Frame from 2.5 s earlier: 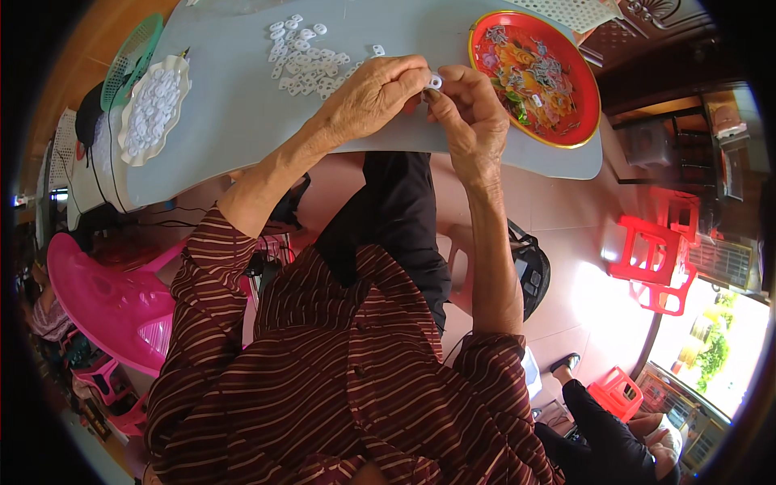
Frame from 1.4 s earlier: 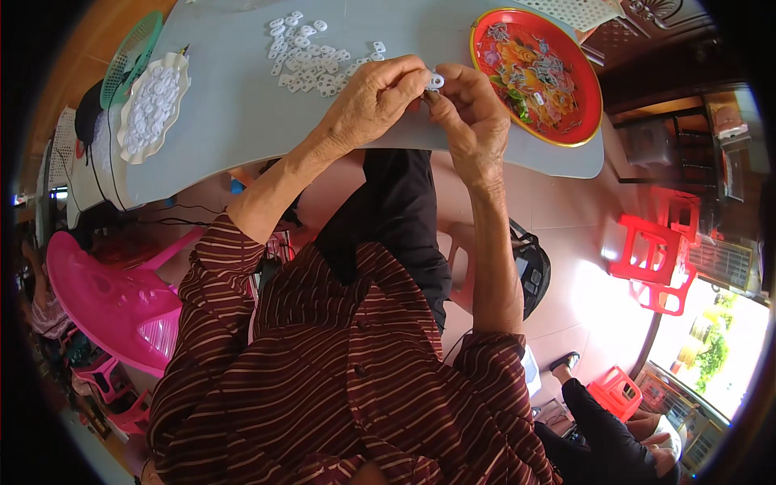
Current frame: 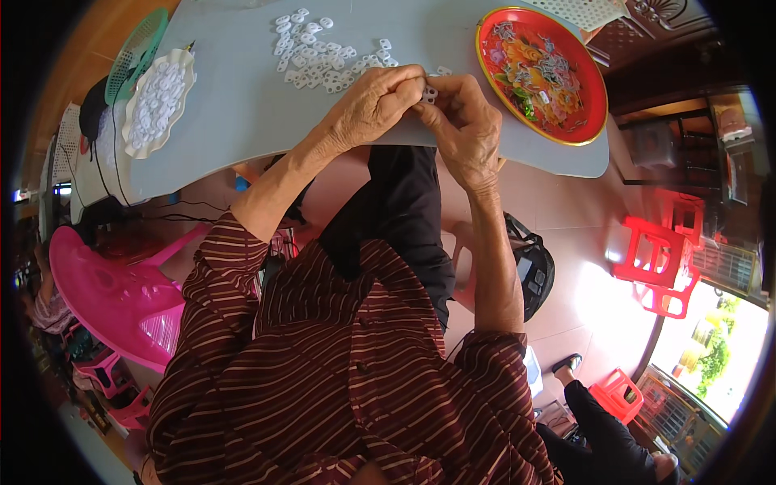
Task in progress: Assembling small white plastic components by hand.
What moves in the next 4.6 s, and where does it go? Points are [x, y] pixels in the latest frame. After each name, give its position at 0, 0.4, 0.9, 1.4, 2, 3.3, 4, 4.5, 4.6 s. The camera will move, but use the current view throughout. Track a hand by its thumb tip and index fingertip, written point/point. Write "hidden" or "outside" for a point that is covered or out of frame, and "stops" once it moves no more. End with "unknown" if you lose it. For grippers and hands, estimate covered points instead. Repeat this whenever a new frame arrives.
left hand: [421, 84]/[411, 89] [408, 101]/[411, 93] [426, 83]/[416, 93] [406, 79]/[415, 91] [389, 77]/[400, 85] [427, 82]/[431, 95] [425, 94]/[425, 104] stops
right hand: [415, 108]/[433, 89] [421, 111]/[433, 96] [427, 104]/[434, 93] outside [394, 44]/[400, 39] [493, 51]/[492, 47] [510, 49]/[519, 50] [453, 92]/[448, 89] [452, 89]/[446, 83]

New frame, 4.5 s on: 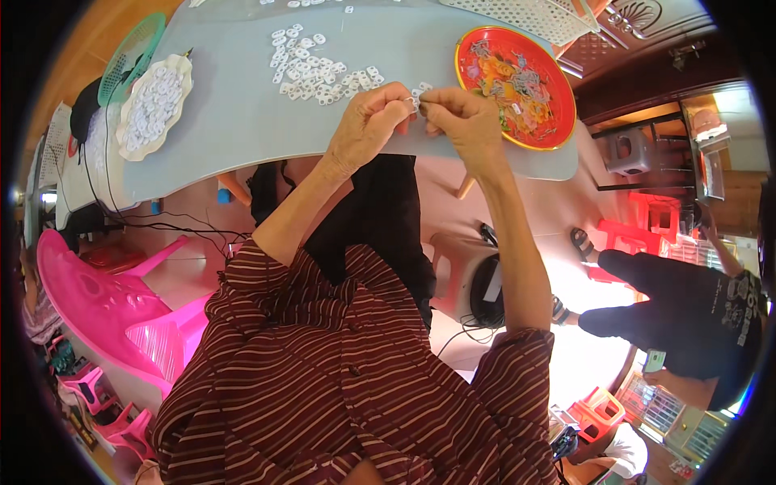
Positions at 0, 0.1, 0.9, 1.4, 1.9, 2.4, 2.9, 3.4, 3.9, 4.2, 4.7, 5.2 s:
small white plastic base piece: [412, 104] [411, 104] [414, 106] [419, 109] [415, 102] [420, 103] [418, 100] [427, 108] [421, 106] [423, 94] [431, 93] [432, 93]
white oval plastic cover: [320, 39] [320, 39] [320, 39] [320, 39] [320, 39] [320, 39] [320, 39] [320, 39] [336, 41] [385, 63] [428, 78] [430, 83]
left hand: [404, 105]/[406, 120] [403, 105]/[406, 119] [408, 108]/[406, 121] [411, 112]/[408, 125] [408, 109]/[401, 120] [415, 109]/[403, 119] [411, 108]/[406, 118] [379, 70]/[376, 71] [327, 45]/[315, 40] [378, 63]/[365, 60] [420, 73]/[418, 86] [426, 80]/[424, 90]
right hand: [431, 105]/[427, 102] [430, 102]/[425, 97] [426, 100]/[430, 87] [430, 99]/[424, 106] [427, 90]/[425, 109] [426, 94]/[425, 107] [426, 93]/[422, 105] [433, 101]/[432, 109] [422, 103]/[422, 105] [425, 96]/[422, 96] [434, 96]/[438, 88] [436, 96]/[437, 89]

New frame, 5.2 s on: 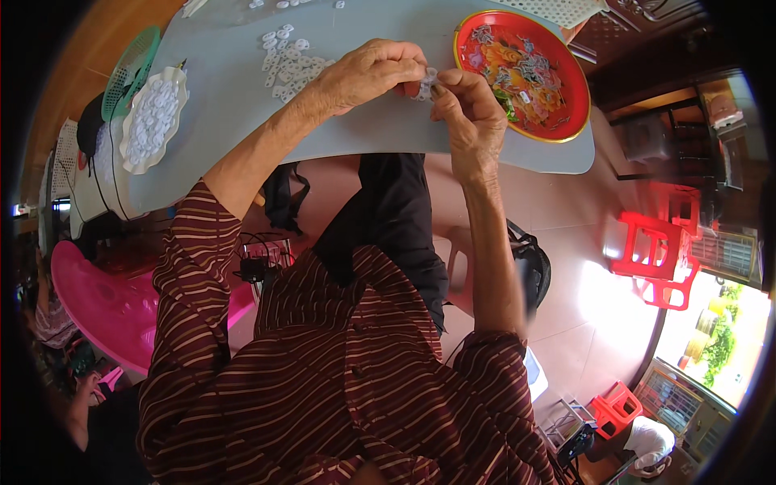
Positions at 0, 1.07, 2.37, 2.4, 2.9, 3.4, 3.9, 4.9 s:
white oval plastic cover: [430, 74] [429, 83] [428, 92] [426, 92] hidden hidden hidden hidden
handful of white oval plastic covers: hidden hidden hidden hidden outside outside [352, 15] [363, 17]
left hand: [426, 72]/[426, 82] [426, 73]/[418, 84] [425, 79]/[419, 100] [425, 77]/[419, 102] [364, 86]/[376, 118] [387, 101]/[385, 128] [381, 98]/[381, 126] [370, 85]/[377, 113]
right hand: [438, 88]/[439, 81] [422, 98]/[434, 76] [423, 98]/[427, 92] [424, 98]/[427, 91] outside outside [367, 0]/outside [420, 20]/[411, 16]

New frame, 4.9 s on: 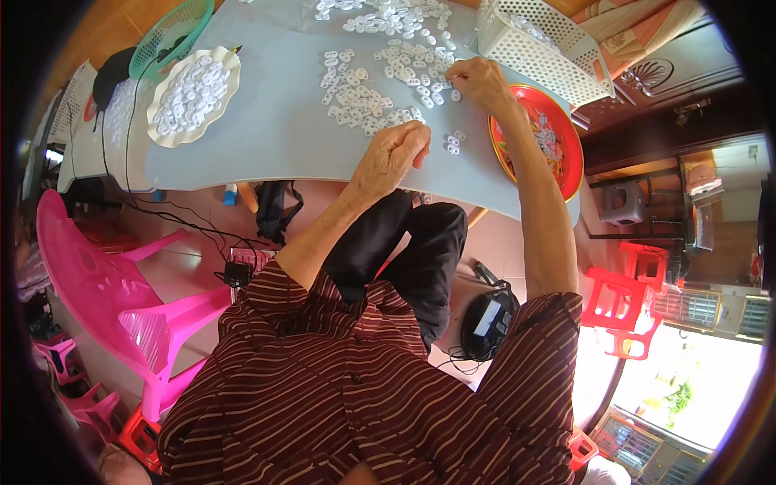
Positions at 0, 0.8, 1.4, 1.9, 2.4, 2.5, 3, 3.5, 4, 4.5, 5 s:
small white oval plastic piece: hidden hidden hidden hidden hidden hidden [437, 53] [428, 74] [448, 102] [452, 109] [460, 116]
left hand: [420, 130]/[417, 154] [424, 124]/[417, 149] [423, 134]/[416, 155] [418, 205]/[410, 215] [359, 272]/[357, 279] [355, 299]/[360, 301] [340, 265]/[337, 268] [393, 246]/[385, 251] [445, 113]/[441, 110] [449, 113]/[447, 106] [453, 114]/[454, 129]
right hand: [459, 77]/[451, 71] [470, 128]/[465, 123] [468, 131]/[465, 129] [477, 108]/[476, 99] [494, 51]/[480, 47] [500, 45]/[491, 42] [452, 58]/[445, 51] [441, 85]/[429, 71] [460, 109]/[460, 93] [464, 122]/[467, 109] [498, 153]/[510, 137]

